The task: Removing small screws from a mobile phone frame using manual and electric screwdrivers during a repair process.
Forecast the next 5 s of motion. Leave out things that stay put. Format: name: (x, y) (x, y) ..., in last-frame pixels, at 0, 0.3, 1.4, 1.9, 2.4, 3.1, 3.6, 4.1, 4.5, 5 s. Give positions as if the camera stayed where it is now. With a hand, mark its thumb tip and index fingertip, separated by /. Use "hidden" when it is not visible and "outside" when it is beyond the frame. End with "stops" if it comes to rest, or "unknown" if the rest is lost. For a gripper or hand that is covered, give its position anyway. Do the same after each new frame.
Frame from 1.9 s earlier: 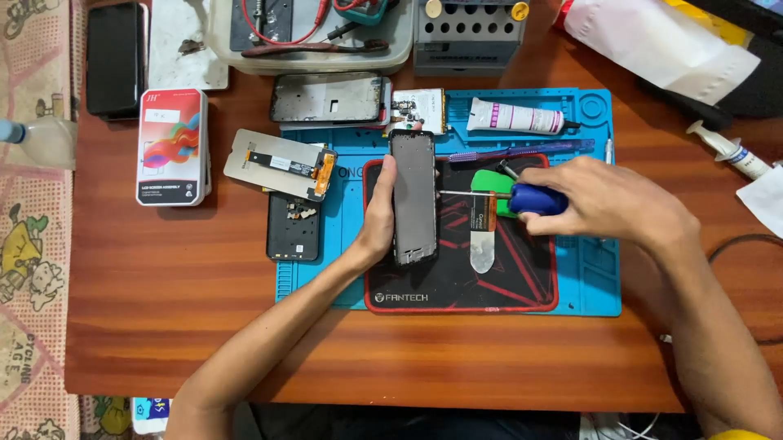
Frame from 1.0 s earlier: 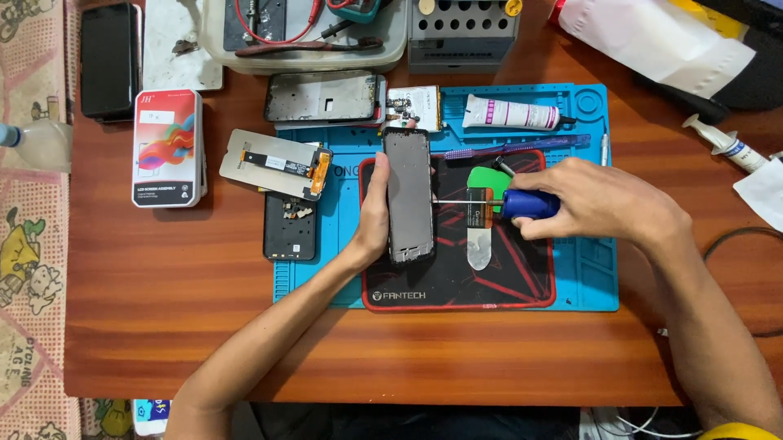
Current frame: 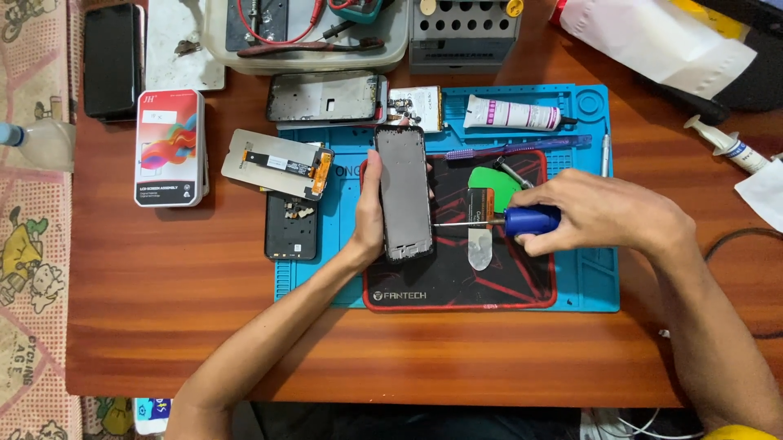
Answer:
phone frame with gray metal plate: (404, 193) (398, 189) (394, 159) (401, 160) (399, 160) (398, 160) (396, 161) (394, 160) (388, 158) (377, 148)
blue electric screwdriver: (531, 220) (527, 224) (527, 198) (524, 200) (525, 203) (525, 207) (526, 209) (525, 211) (526, 211) (531, 200)
left hand: (371, 155)/(431, 168) (359, 148)/(422, 158) (363, 150)/(417, 144) (374, 149)/(422, 149) (370, 148)/(421, 147) (368, 149)/(423, 148) (366, 150)/(420, 147) (362, 152)/(423, 154) (357, 150)/(415, 146) (392, 158)/(412, 146)
right hand: (519, 245)/(538, 234) (518, 248)/(539, 235) (513, 217)/(524, 204) (510, 226)/(508, 191) (512, 232)/(510, 193) (514, 233)/(514, 201) (513, 237)/(514, 207) (511, 237)/(512, 202) (513, 235)/(520, 215) (518, 219)/(533, 212)

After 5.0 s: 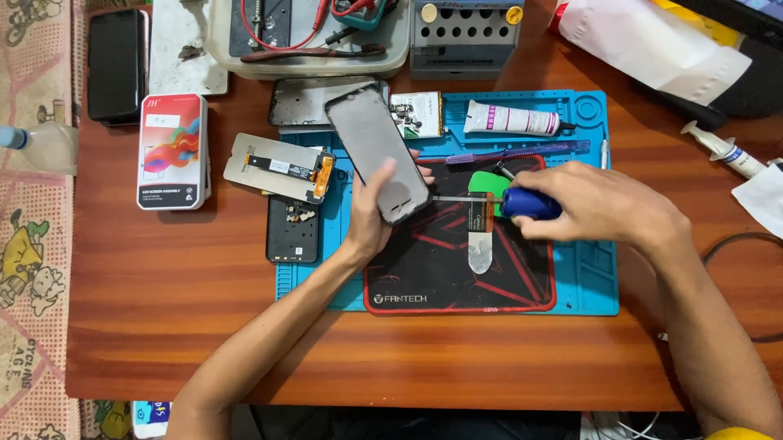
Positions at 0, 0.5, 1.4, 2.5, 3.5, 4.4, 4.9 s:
phone frame with gray metal plate: (377, 153) (372, 147) (374, 147) (373, 146) (371, 147) (363, 146) (363, 145)
blue electric screwdriver: (530, 204) (540, 187) (535, 197) (536, 197) (528, 202) (526, 190) (526, 189)
left hand: (392, 163)/(412, 151) (406, 166)/(417, 158) (406, 169)/(415, 163) stops
right hand: (517, 223)/(532, 216) (522, 208)/(532, 193) (529, 195)/(520, 180) (517, 219)/(536, 211) (509, 222)/(534, 217) (508, 209)/(521, 199) (508, 208)/(516, 196)

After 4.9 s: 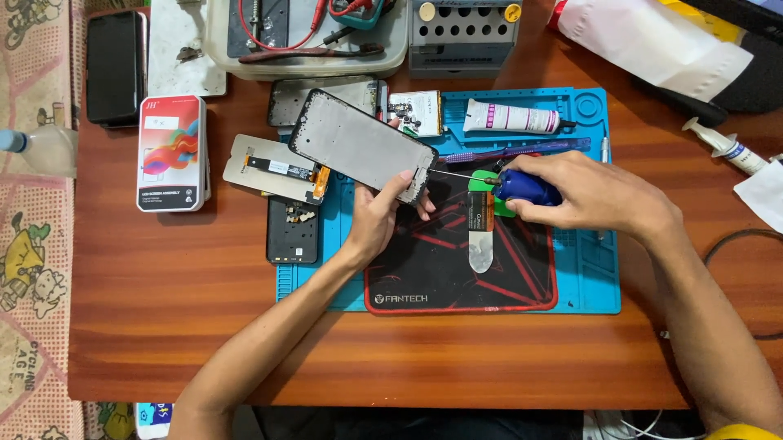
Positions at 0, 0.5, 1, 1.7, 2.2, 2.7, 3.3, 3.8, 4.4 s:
left hand: (408, 172)/(417, 164) (408, 172)/(415, 173) (412, 175)/(408, 141) (418, 179)/(429, 213) (417, 176)/(430, 204) (419, 177)/(431, 206) (418, 179)/(430, 208) (417, 176)/(430, 176) (418, 178)/(427, 212)
right hand: (508, 208)/(517, 195) (510, 213)/(516, 197) (521, 208)/(521, 192) (519, 209)/(526, 189) (517, 213)/(523, 196) (519, 209)/(521, 186) (518, 212)/(527, 199) (515, 216)/(524, 202) (522, 210)/(535, 200)

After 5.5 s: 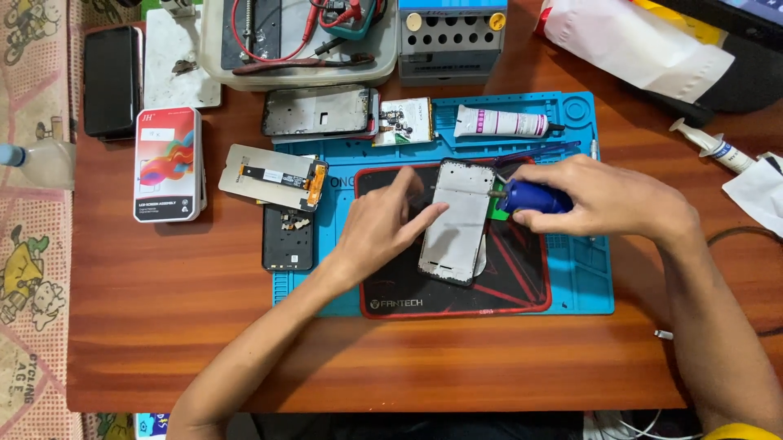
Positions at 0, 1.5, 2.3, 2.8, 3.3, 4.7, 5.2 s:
phone frame with gray metal plate: (456, 222) (456, 222) (465, 214) (420, 161) (392, 156) (375, 158) (381, 161)
blue electric screwdriver: (535, 199) (546, 191) (557, 179) (566, 157) (553, 168) (531, 188) (528, 188)
left hand: (443, 207)/(413, 198) (367, 148)/(348, 151) (455, 232)/(437, 221) (414, 177)/(437, 189) (420, 180)/(434, 184) (411, 183)/(413, 172) (411, 183)/(421, 187)
right hand: (516, 222)/(516, 203) (529, 218)/(514, 193) (540, 207)/(532, 177) (547, 181)/(540, 149) (535, 191)/(531, 163) (516, 211)/(517, 177) (511, 212)/(520, 187)

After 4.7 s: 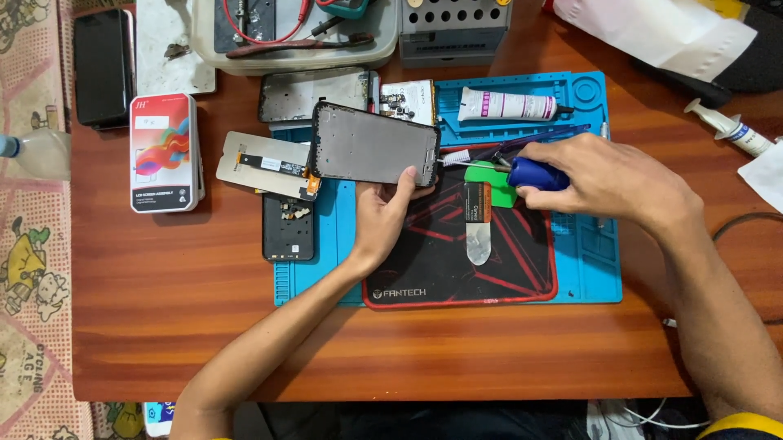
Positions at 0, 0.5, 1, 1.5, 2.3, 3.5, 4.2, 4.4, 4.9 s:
phone frame with gray metal plate: (374, 145) (380, 148) (382, 149) (379, 147) (380, 149) (375, 148) (354, 148) (347, 149) (344, 150)
blue electric screwdriver: (537, 175) (534, 174) (534, 176) (532, 179) (532, 179) (528, 190) (520, 195) (517, 196) (506, 198)
left hand: (411, 172)/(414, 160) (412, 171)/(422, 175) (413, 172)/(423, 177) (412, 172)/(424, 177) (412, 172)/(421, 164) (410, 174)/(416, 162) (398, 165)/(395, 203) (391, 164)/(412, 183) (390, 163)/(415, 168)
right hand: (521, 199)/(522, 164) (516, 200)/(525, 174) (517, 201)/(521, 166) (515, 204)/(524, 175) (513, 201)/(532, 185) (512, 213)/(531, 193) (504, 215)/(518, 203) (498, 214)/(519, 207) (487, 215)/(498, 208)

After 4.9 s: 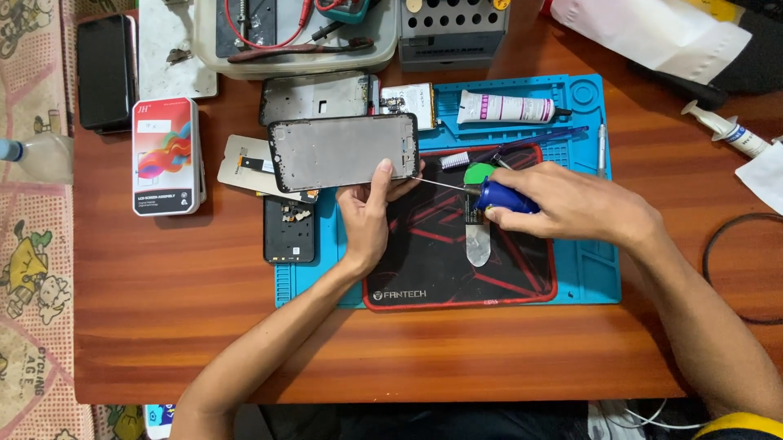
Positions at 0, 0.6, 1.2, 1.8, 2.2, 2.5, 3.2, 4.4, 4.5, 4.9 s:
phone frame with gray metal plate: (344, 152) (342, 150) (344, 151) (388, 141) (419, 139) (413, 196) (402, 198) stops
blue electric screwdriver: (505, 199) (495, 200) (495, 201) (534, 155) (550, 143) (542, 169) (538, 172) stops
left hand: (390, 165)/(415, 170) (385, 164)/(394, 155) (383, 163)/(396, 157) (377, 188)/(399, 146) (341, 164)/(410, 131) (372, 149)/(441, 158) (379, 148)/(438, 175) stops
right hand: (486, 216)/(497, 209) (478, 217)/(483, 209) (480, 221)/(480, 202) (512, 175)/(529, 165) (524, 161)/(549, 154) (522, 190)/(537, 181) (521, 195)/(522, 175) (528, 194)/(537, 179) (527, 196)/(533, 181) (524, 194)/(545, 192)

